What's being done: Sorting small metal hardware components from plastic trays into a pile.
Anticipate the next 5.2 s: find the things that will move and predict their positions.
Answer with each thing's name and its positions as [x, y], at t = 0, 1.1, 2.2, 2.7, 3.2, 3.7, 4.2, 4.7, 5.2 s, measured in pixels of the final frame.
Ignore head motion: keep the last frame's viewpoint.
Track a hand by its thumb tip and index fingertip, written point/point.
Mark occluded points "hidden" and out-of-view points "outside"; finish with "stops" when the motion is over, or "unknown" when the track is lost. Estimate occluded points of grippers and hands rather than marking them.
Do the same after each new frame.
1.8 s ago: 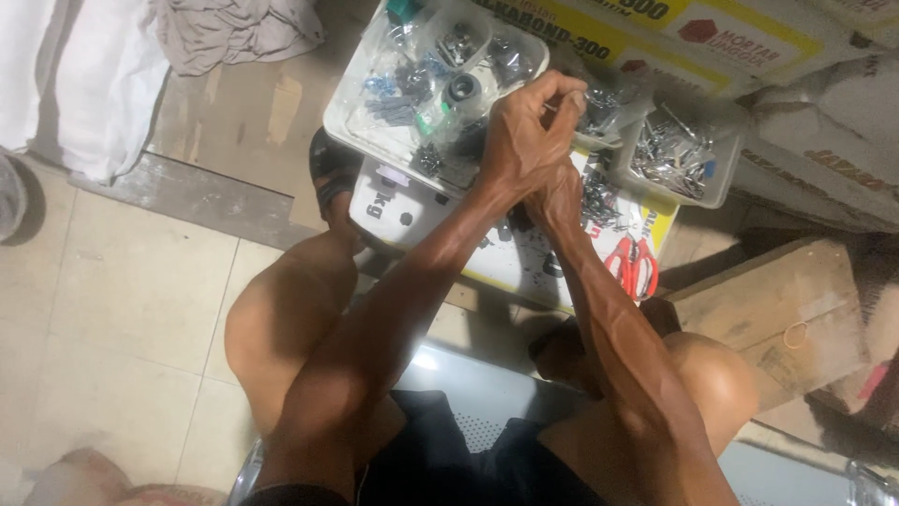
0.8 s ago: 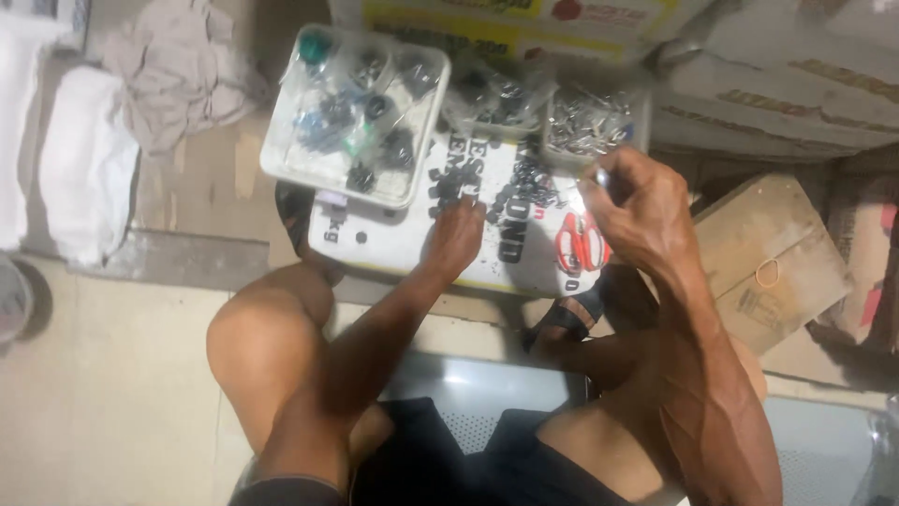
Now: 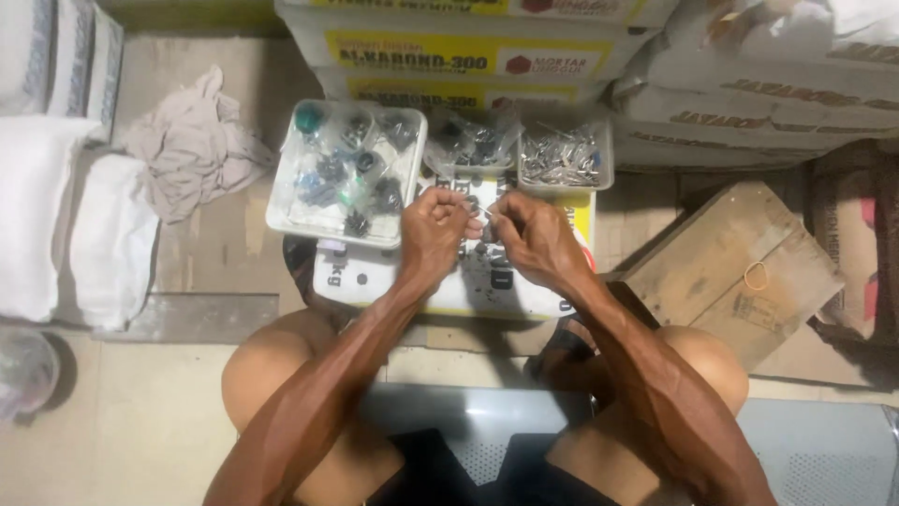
silver metal nail: [486, 214] [482, 194] hidden hidden hidden hidden hidden hidden hidden
left hand: [465, 207]/[464, 203] [478, 193]/[485, 191] [473, 210]/[468, 217] [478, 211]/[475, 215] [501, 202]/[502, 195] [491, 200]/[481, 207] [486, 207]/[471, 213] [460, 218]/[458, 208] [467, 241]/[469, 232]
right hand: [498, 222]/[491, 226] [476, 200]/[476, 193] [535, 236]/[533, 229] [536, 235]/[528, 226] [511, 211]/[515, 210] [485, 209]/[483, 200] [489, 229]/[487, 218] [495, 245]/[497, 236] [486, 252]/[490, 232]

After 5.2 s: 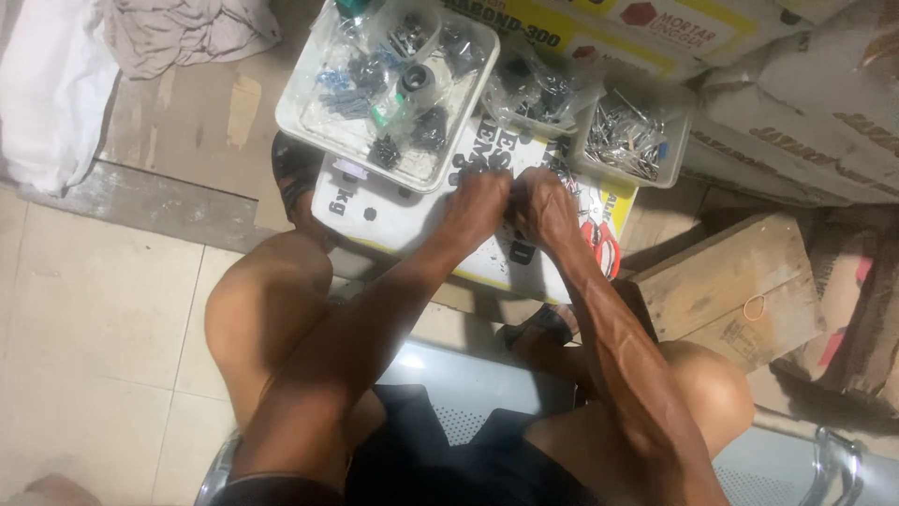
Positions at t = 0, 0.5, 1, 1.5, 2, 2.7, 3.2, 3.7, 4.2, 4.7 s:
left hand: [495, 198]/[500, 187] [550, 165]/[551, 164] [568, 154]/[569, 154] [564, 154]/[563, 158] [557, 167]/[552, 171] [515, 159]/[515, 149] [521, 144]/[520, 155] [531, 149]/[536, 156] [538, 162]/[537, 150] [532, 152]/[532, 152]
right hand: [509, 213]/[520, 193] [578, 171]/[574, 169] [576, 165]/[582, 149] [566, 164]/[572, 152] [565, 181]/[570, 169] [566, 217]/[565, 211] [529, 218]/[543, 199] [561, 194]/[563, 191] [569, 207]/[570, 185] [559, 192]/[557, 185]

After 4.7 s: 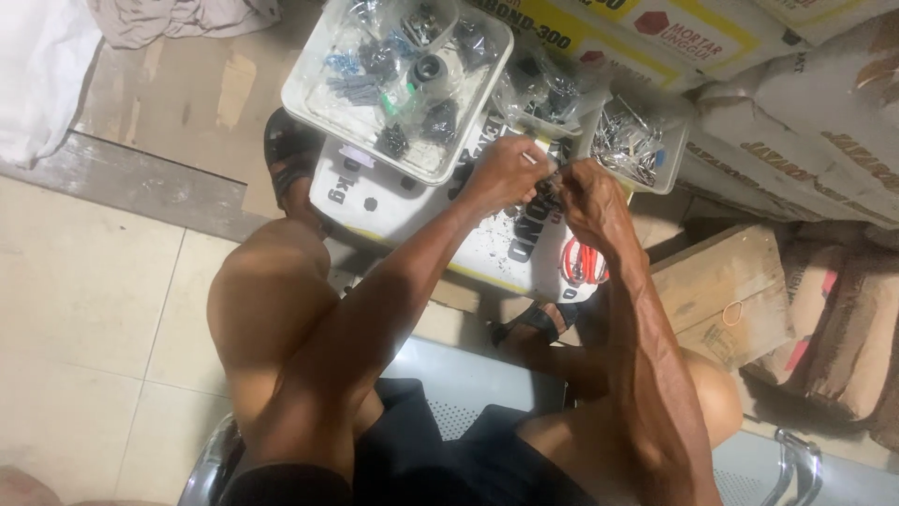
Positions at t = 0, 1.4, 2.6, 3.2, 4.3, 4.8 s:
silver metal nail: hidden hidden [573, 186] [598, 183] [557, 186] hidden
left hand: [542, 152]/[541, 153] [529, 141]/[521, 138] [544, 185]/[557, 179] [564, 192]/[555, 198] [548, 169]/[542, 177] [515, 177]/[510, 184]
right hand: [564, 193]/[562, 187] [561, 200]/[563, 192] [581, 186]/[582, 185] [599, 185]/[603, 173] [558, 190]/[559, 186] [517, 232]/[517, 228]

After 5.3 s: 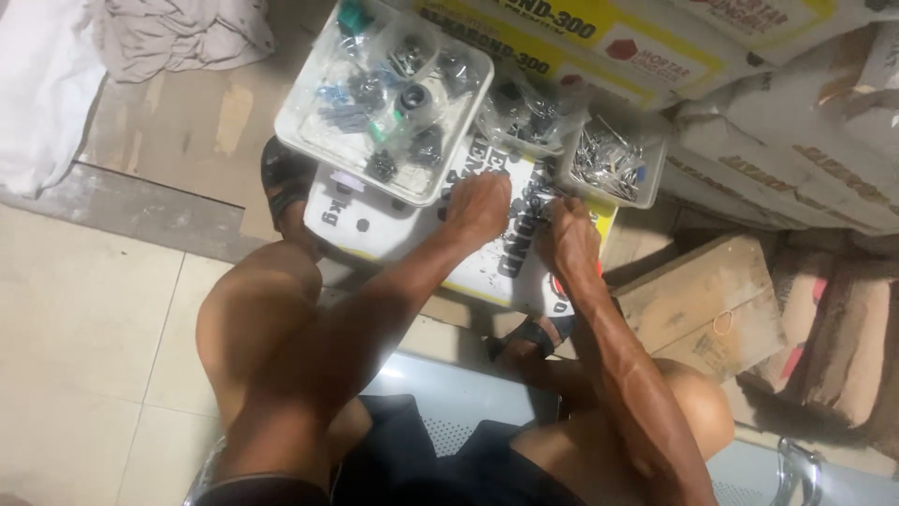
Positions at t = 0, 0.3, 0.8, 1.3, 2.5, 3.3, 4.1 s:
silver metal nail: hidden hidden [555, 184] [554, 180] [518, 225] hidden hidden
left hand: [496, 203]/[497, 208] [495, 215]/[498, 217] [532, 185]/[534, 202] [548, 176]/[547, 163] [515, 191]/[517, 182] [555, 205]/[556, 208] [543, 187]/[544, 202]
right hand: [552, 228]/[548, 217] [543, 242]/[551, 226] [571, 190]/[570, 180] [555, 183]/[570, 179] [529, 236]/[526, 228] [532, 232]/[536, 225] [590, 188]/[587, 177]

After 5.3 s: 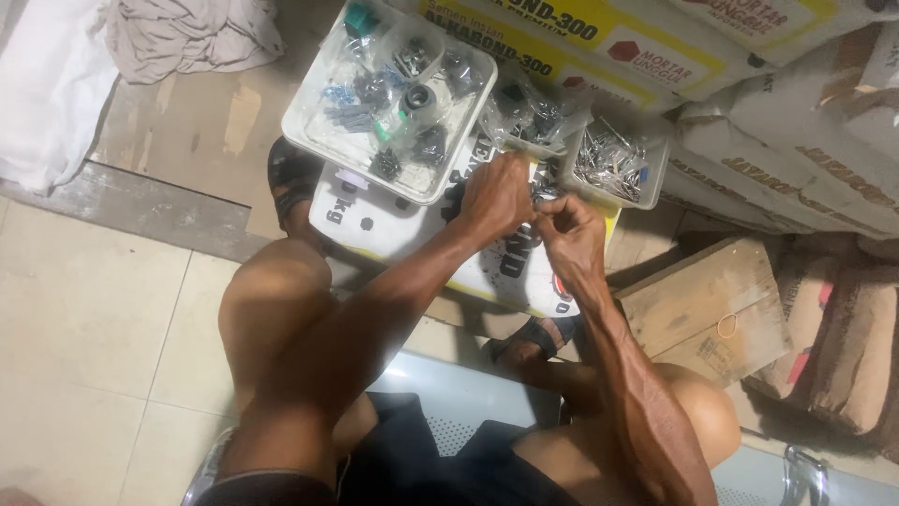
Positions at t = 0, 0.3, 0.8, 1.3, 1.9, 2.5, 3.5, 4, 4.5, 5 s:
silver metal nail: hidden hidden hidden [544, 208] [555, 189] [548, 178] hidden hidden hidden hidden
left hand: [527, 194]/[524, 181] [500, 188]/[503, 181] [507, 194]/[510, 194] [523, 193]/[530, 193] [536, 193]/[541, 202] [528, 176]/[531, 181] [509, 196]/[503, 199] [504, 207]/[506, 208] [551, 196]/[550, 201] [551, 181]/[553, 180]
right hand: [536, 218]/[536, 210] [515, 253]/[518, 237] [551, 229]/[553, 209] [549, 225]/[539, 216] [568, 190]/[571, 178] [557, 189]/[558, 173] [527, 239]/[533, 230] [561, 234]/[559, 230] [579, 196]/[575, 185] [567, 191]/[575, 176]

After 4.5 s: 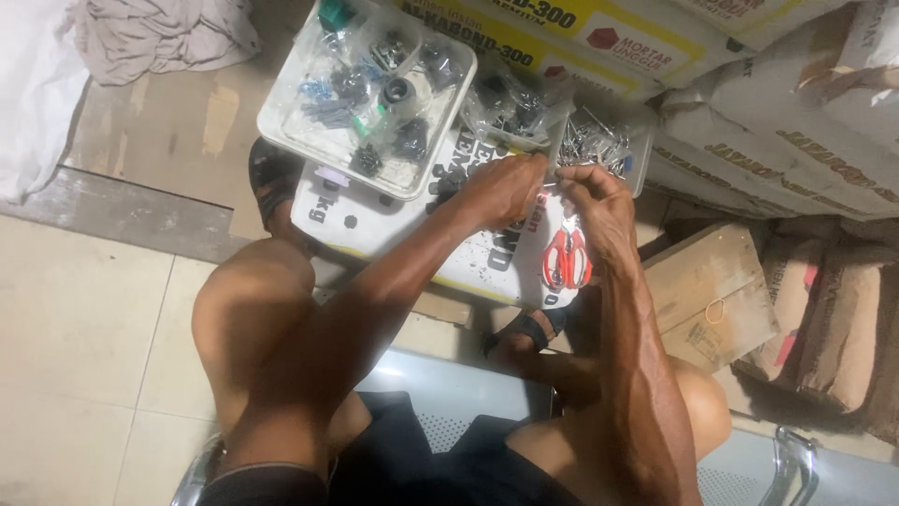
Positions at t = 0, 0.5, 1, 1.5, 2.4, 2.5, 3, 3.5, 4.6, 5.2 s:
silver metal nail: [552, 183] [550, 170] [519, 211] hidden hidden hidden hidden hidden hidden hidden
silver metal nail: hidden hidden hidden hidden [584, 221] [591, 217] [573, 180] [565, 179] hidden hidden
left hand: [537, 187]/[536, 192] [536, 171]/[538, 171] [502, 186]/[500, 182] [499, 186]/[494, 185] [562, 219]/[572, 217] [571, 216]/[584, 223] [551, 182]/[547, 194] [540, 179]/[541, 192] [496, 173]/[498, 172] [502, 182]/[498, 180]
right hand: [564, 186]/[561, 175] [553, 182]/[560, 166] [516, 215]/[522, 204] [528, 200]/[529, 198] [595, 220]/[590, 224] [605, 221]/[595, 217] [573, 195]/[578, 179] [574, 183]/[571, 176] [521, 227]/[522, 214] [548, 201]/[542, 203]

